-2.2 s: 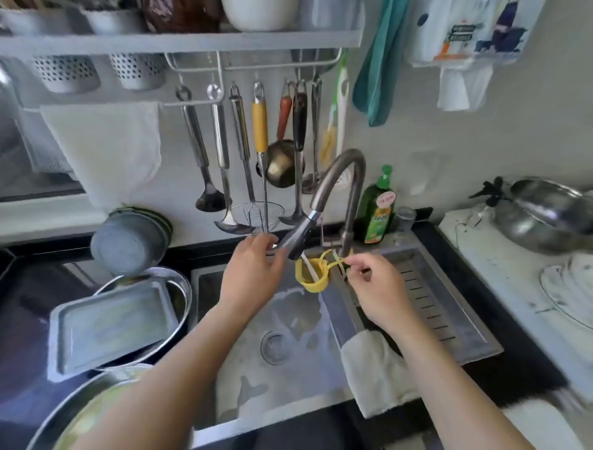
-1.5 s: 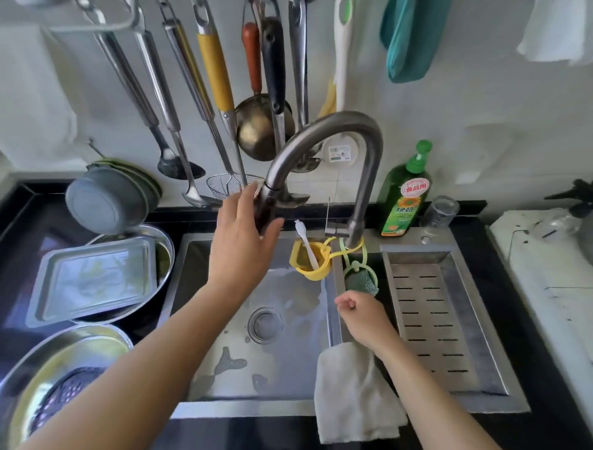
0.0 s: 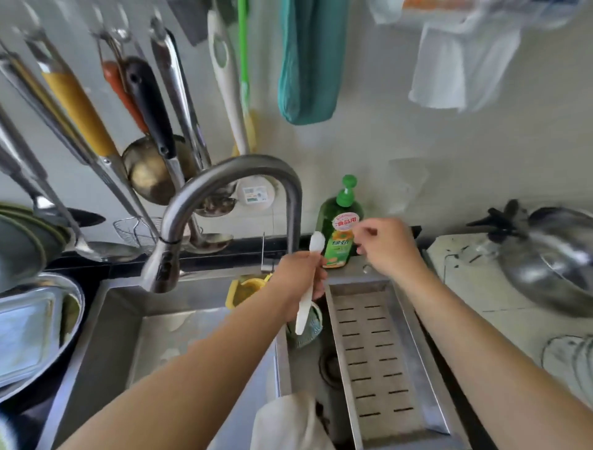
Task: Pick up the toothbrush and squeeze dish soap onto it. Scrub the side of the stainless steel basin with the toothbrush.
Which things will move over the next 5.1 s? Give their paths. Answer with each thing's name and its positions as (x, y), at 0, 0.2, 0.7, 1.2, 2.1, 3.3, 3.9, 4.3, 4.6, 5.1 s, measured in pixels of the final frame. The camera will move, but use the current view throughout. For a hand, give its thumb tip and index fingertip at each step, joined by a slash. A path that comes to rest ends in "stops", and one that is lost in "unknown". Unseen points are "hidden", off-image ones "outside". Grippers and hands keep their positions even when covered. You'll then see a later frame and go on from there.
white toothbrush: (309, 283) (323, 250) (330, 240) (331, 243) (305, 284) (151, 417) (178, 405) (185, 396) (187, 402) (201, 414)
left hand: (316, 257)/(325, 266) (334, 225)/(341, 229) (341, 213)/(351, 212) (340, 218)/(350, 215) (313, 259)/(321, 259) outside outside outside outside outside
right hand: (356, 230)/(352, 242) (359, 170)/(353, 172) (342, 173)/(341, 179) (343, 174)/(344, 180) (350, 173)/(348, 176) outside outside (114, 449)/outside outside outside

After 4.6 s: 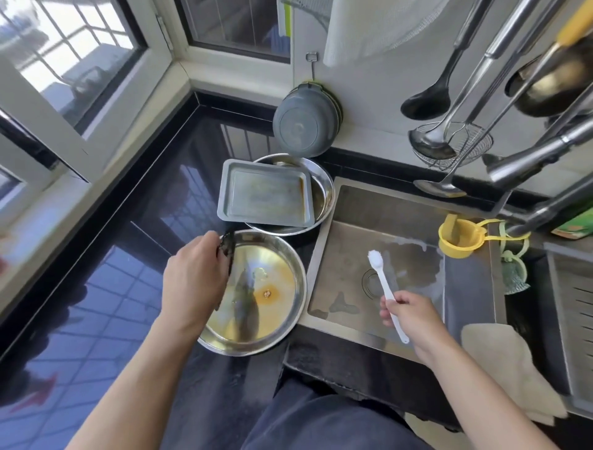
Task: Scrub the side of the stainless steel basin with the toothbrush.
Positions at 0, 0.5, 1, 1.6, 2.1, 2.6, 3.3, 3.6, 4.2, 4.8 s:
white toothbrush: (389, 296) (408, 308) (413, 317) (419, 331) (488, 329) (486, 271) (513, 277) (516, 207) (496, 197) (488, 242)
round stainless steel basin: (246, 292) (246, 292) (246, 292) (242, 287) (304, 280) (367, 249) (374, 263) (379, 237) (381, 245) (359, 269)
black perforated round plate: (225, 260) (258, 208) (275, 197) stops
faucet lever handle: (501, 204) (501, 204) (501, 204) (501, 204) (501, 204) (501, 204) (501, 204) (514, 194) (502, 190) (505, 201)
left hand: (213, 253)/(207, 260) (239, 210)/(235, 211) (241, 223)/(244, 215) (221, 346)/(220, 347) (278, 319)/(276, 322) (365, 254)/(365, 250) (368, 249)/(379, 248) (389, 217)/(400, 203) (384, 221)/(395, 220) (376, 246)/(381, 247)
right hand: (392, 305)/(381, 307) (412, 315)/(400, 317) (419, 326)/(405, 327) (425, 340)/(413, 346) (492, 343)/(481, 348) (495, 286)/(481, 280) (518, 288)/(513, 289) (516, 211)/(519, 218) (505, 211)/(510, 208) (475, 247)/(484, 256)

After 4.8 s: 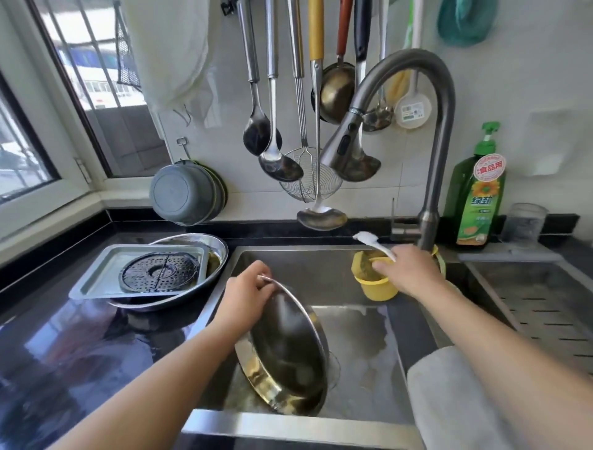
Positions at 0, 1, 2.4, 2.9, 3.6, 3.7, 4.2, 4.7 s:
white toothbrush: (385, 251) (338, 300) (307, 304) (312, 313) (306, 322) (314, 313) (310, 311) (305, 319)
round stainless steel basin: (283, 347) (312, 331) (322, 329) (310, 326) (297, 318) (298, 317) (293, 313) (290, 311)
left hand: (269, 289)/(269, 284) (293, 313)/(288, 307) (275, 298)/(298, 297) (275, 306)/(291, 299) (270, 318)/(275, 309) (272, 314)/(275, 307) (277, 307)/(290, 302) (273, 304)/(287, 299)
right hand: (375, 261)/(390, 268) (348, 306)/(330, 284) (312, 306)/(293, 293) (320, 313)/(299, 301) (316, 322)/(293, 310) (322, 314)/(302, 303) (320, 315)/(299, 302) (314, 320)/(293, 307)

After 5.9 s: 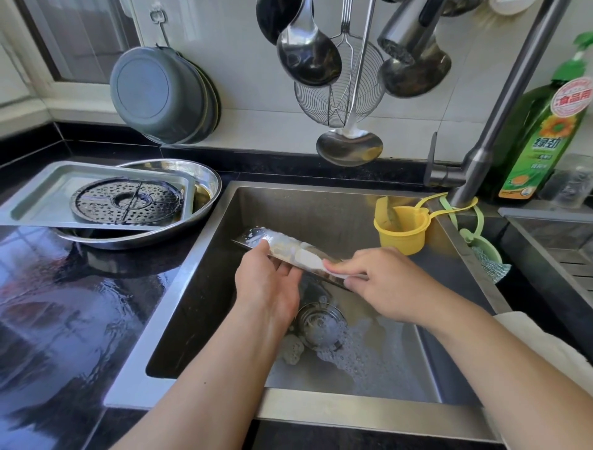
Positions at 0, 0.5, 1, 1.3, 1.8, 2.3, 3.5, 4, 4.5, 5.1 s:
white toothbrush: (334, 271) (326, 269) (331, 266) (335, 258) (338, 264) (336, 269) (331, 268) (329, 267) (329, 268) (336, 260)
round stainless steel basin: (296, 262) (296, 258) (302, 259) (304, 261) (303, 260) (301, 259) (305, 260) (294, 254) (293, 253) (310, 264)
left hand: (272, 242)/(285, 240) (277, 248)/(290, 237) (277, 238)/(298, 236) (279, 237)/(301, 236) (274, 241)/(293, 237) (275, 244)/(288, 239) (283, 234)/(304, 234) (281, 235)/(303, 232) (276, 235)/(294, 233) (288, 238)/(309, 236)
right hand: (343, 271)/(317, 255) (332, 273)/(306, 256) (341, 267)/(315, 250) (343, 257)/(317, 243) (347, 264)/(320, 250) (346, 269)/(321, 254) (337, 268)/(313, 250) (337, 270)/(315, 253) (339, 270)/(315, 253) (344, 263)/(321, 248)

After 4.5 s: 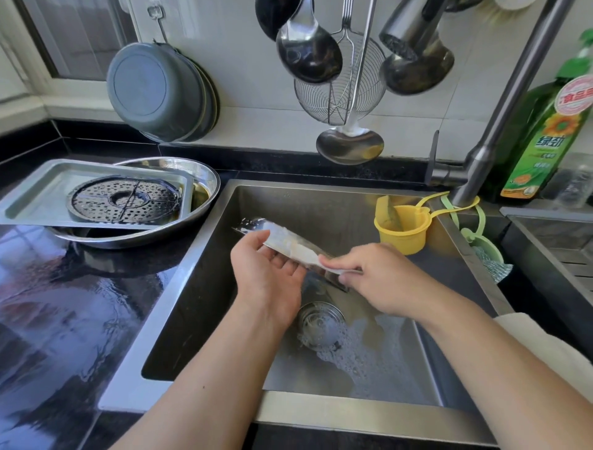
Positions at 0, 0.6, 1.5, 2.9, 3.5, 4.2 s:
white toothbrush: (329, 268) (336, 260) (326, 272) (325, 271) (344, 276) (330, 267)
round stainless steel basin: (293, 253) (310, 264) (296, 257) (293, 253) (300, 252) (303, 252)
left hand: (276, 235)/(294, 232) (288, 237)/(308, 236) (282, 242)/(293, 239) (276, 233)/(296, 232) (284, 230)/(308, 231) (283, 232)/(302, 233)
right hand: (339, 271)/(315, 253) (344, 264)/(321, 248) (335, 278)/(311, 258) (329, 278)/(305, 258) (352, 279)/(327, 263) (342, 270)/(318, 252)

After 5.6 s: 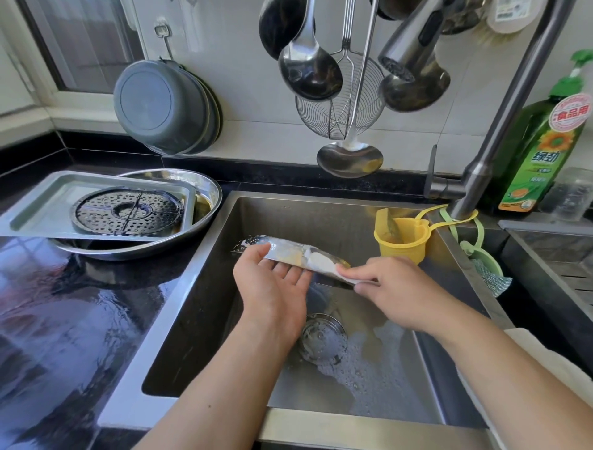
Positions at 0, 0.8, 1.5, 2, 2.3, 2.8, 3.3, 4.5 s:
white toothbrush: (345, 277) (357, 291) (323, 259) (323, 278) (344, 276) (327, 262) (339, 264) (326, 280)
round stainless steel basin: (296, 262) (300, 264) (315, 271) (302, 265) (297, 264) (306, 266) (300, 262) (291, 261)
left hand: (277, 246)/(292, 244) (281, 248)/(295, 243) (296, 250)/(312, 244) (299, 253)/(316, 253) (289, 251)/(305, 249) (298, 246)/(326, 254) (282, 246)/(292, 242) (277, 250)/(282, 245)
right hand: (354, 277)/(331, 261) (369, 297)/(336, 283) (339, 267)/(313, 243) (330, 281)/(306, 261) (355, 278)/(331, 265) (339, 266)/(315, 248) (348, 269)/(327, 252) (336, 286)/(313, 267)

